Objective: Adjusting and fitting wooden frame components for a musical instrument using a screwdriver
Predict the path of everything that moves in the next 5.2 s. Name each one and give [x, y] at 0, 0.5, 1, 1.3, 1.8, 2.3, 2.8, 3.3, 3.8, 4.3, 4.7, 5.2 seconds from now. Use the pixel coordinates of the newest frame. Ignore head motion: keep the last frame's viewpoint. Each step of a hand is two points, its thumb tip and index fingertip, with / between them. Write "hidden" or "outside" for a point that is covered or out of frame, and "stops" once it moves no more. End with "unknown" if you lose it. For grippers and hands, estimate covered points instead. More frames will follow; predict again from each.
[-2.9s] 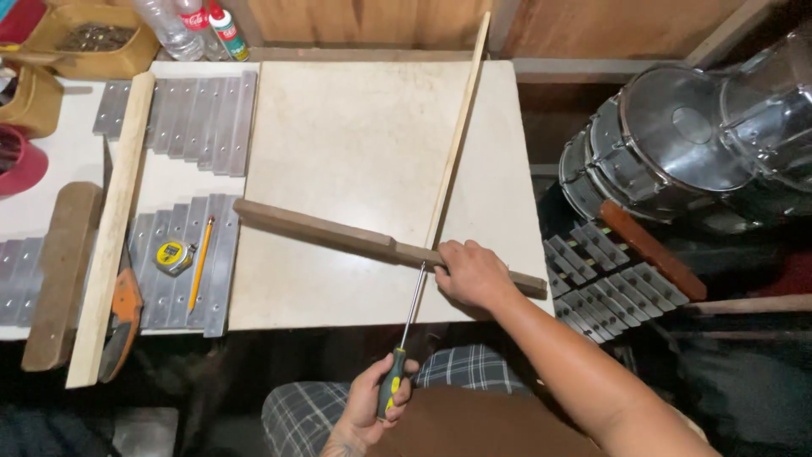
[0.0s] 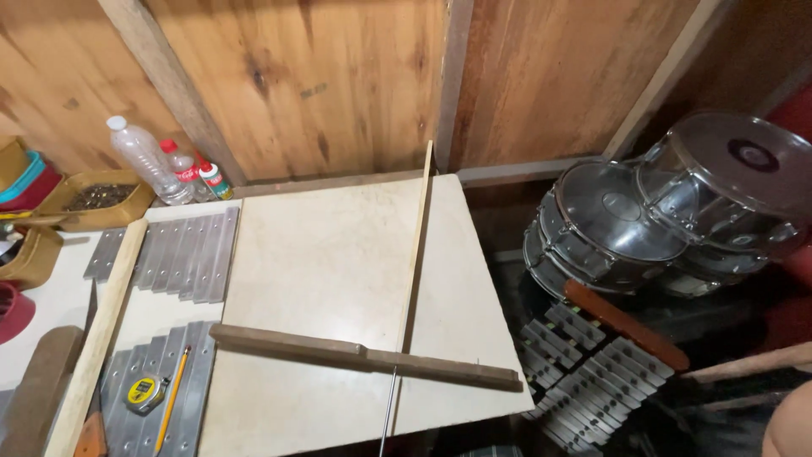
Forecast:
right hand: [681, 268]/[726, 248] [670, 312]/[713, 299] unknown

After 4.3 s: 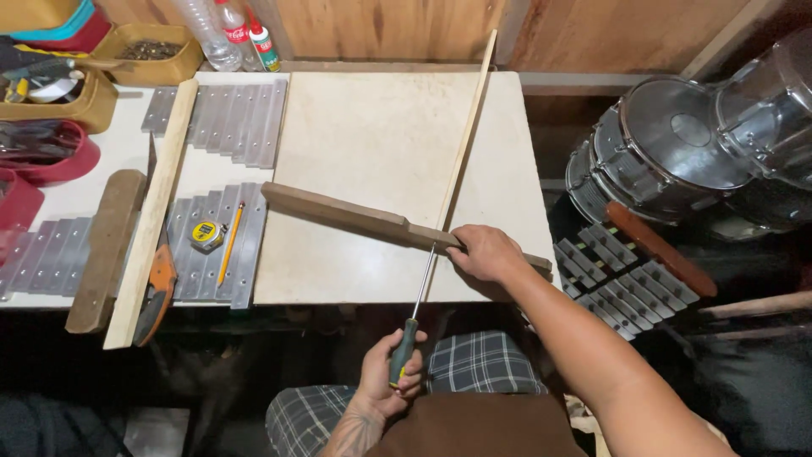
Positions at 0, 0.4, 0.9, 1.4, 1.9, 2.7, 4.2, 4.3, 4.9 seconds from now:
screwdriver with gray and yellow handle: [414, 316] [415, 319] [413, 316] [413, 315] [408, 316] [409, 310] [409, 314] [407, 317] [362, 319]
dark wooden bar with attached pale slat: [406, 231] [407, 233] [403, 231] [403, 230] [404, 232] [404, 227] [405, 231] [404, 234] [425, 241]
left hand: [399, 331]/[422, 338] [414, 337]/[412, 329] [404, 345]/[415, 337] [403, 332]/[418, 334] [400, 339]/[406, 331] [406, 338]/[401, 321] [411, 338]/[400, 324] [410, 338]/[400, 329] [373, 341]/[360, 332]
right hand: [450, 250]/[457, 245] [451, 250]/[457, 246] [448, 250]/[453, 243] [449, 249]/[454, 244] [449, 250]/[453, 243] [448, 248]/[453, 244] [450, 250]/[456, 243] [450, 252]/[459, 246] [482, 261]/[485, 245]

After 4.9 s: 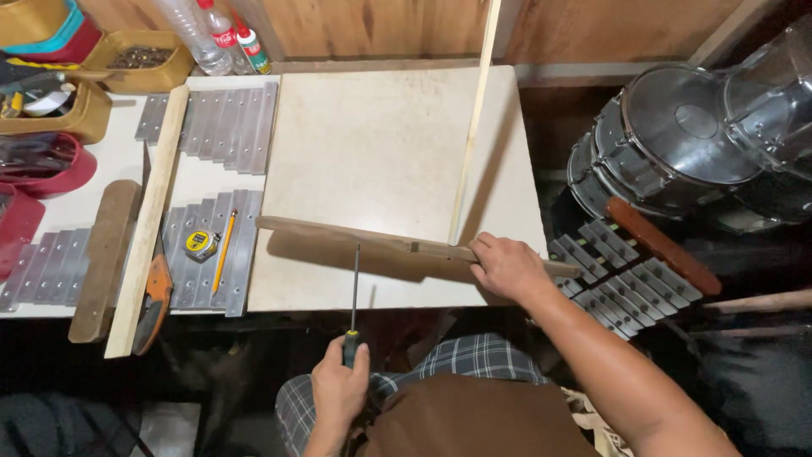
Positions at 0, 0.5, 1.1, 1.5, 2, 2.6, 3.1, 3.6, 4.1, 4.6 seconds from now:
screwdriver with gray and yellow handle: [353, 325] [357, 329] [350, 340] [373, 330] [393, 325] [395, 321] stops
dark wooden bar with attached pale slat: [415, 246] [422, 235] [404, 253] [400, 241] [393, 238] stops
left hand: [363, 347]/[351, 338] [367, 351]/[356, 342] [357, 365]/[346, 355] [372, 363]/[368, 340] [386, 357]/[388, 335] [388, 351]/[390, 330] [381, 343]/[396, 345] [386, 337]/[405, 348] [400, 343]/[392, 337] [382, 349]/[394, 346]
right hand: [471, 266]/[475, 249] [484, 259]/[484, 238] [452, 272]/[465, 267] [445, 262]/[458, 256] [439, 260]/[451, 255] stops

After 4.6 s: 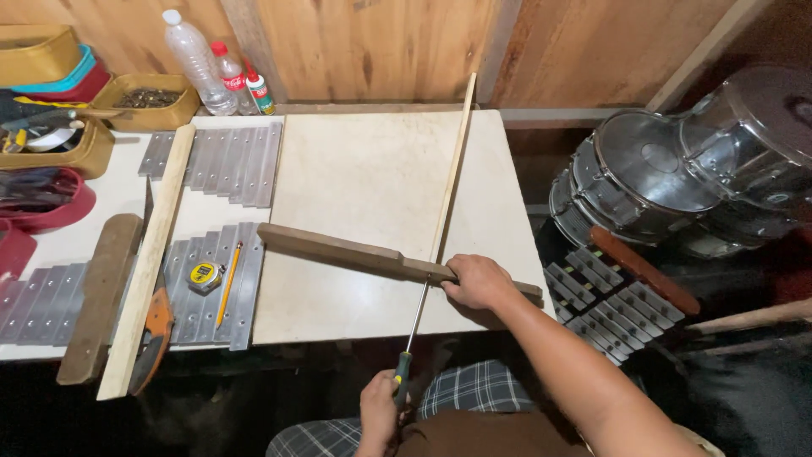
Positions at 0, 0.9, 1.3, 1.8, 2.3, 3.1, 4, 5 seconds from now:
left hand: [394, 380]/[405, 377] [410, 374]/[405, 363] [410, 377]/[403, 362] [387, 364]/[415, 369] [409, 372]/[397, 359] [386, 363]/[414, 366] [394, 376]/[402, 364] [390, 371]/[392, 365]

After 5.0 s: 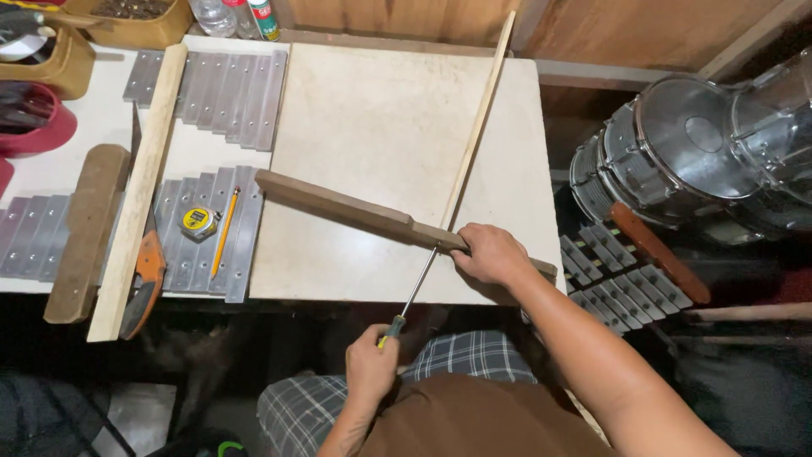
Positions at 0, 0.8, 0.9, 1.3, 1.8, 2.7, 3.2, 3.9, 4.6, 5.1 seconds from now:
left hand: [391, 338]/[393, 332] [414, 338]/[412, 344] [413, 340]/[401, 332] [403, 348]/[414, 345] [403, 332]/[426, 342] [397, 341]/[405, 328] [396, 325]/[417, 334] [402, 340]/[403, 332] [403, 330]/[416, 342] [403, 337]/[401, 331]

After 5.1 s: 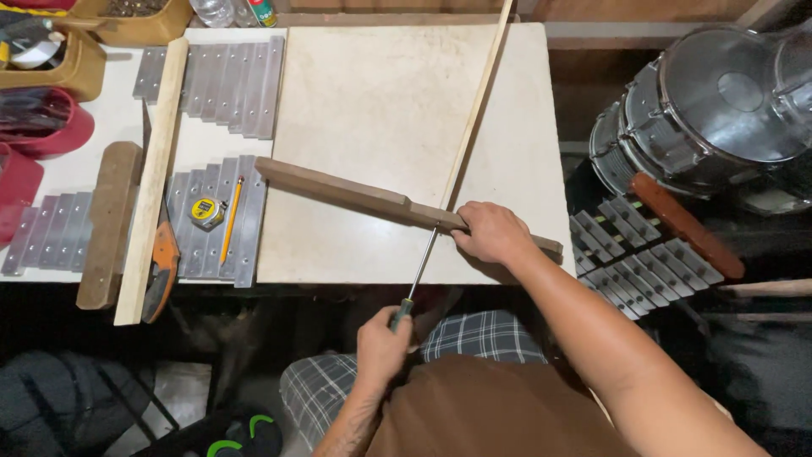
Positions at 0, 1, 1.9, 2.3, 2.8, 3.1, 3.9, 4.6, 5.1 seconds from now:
left hand: [405, 318]/[404, 312] [393, 315]/[399, 313] [392, 316]/[403, 314] [398, 317]/[420, 325] [408, 317]/[402, 314] [402, 327]/[408, 325] [407, 325]/[402, 309] [397, 327]/[403, 318] [412, 326]/[400, 308]

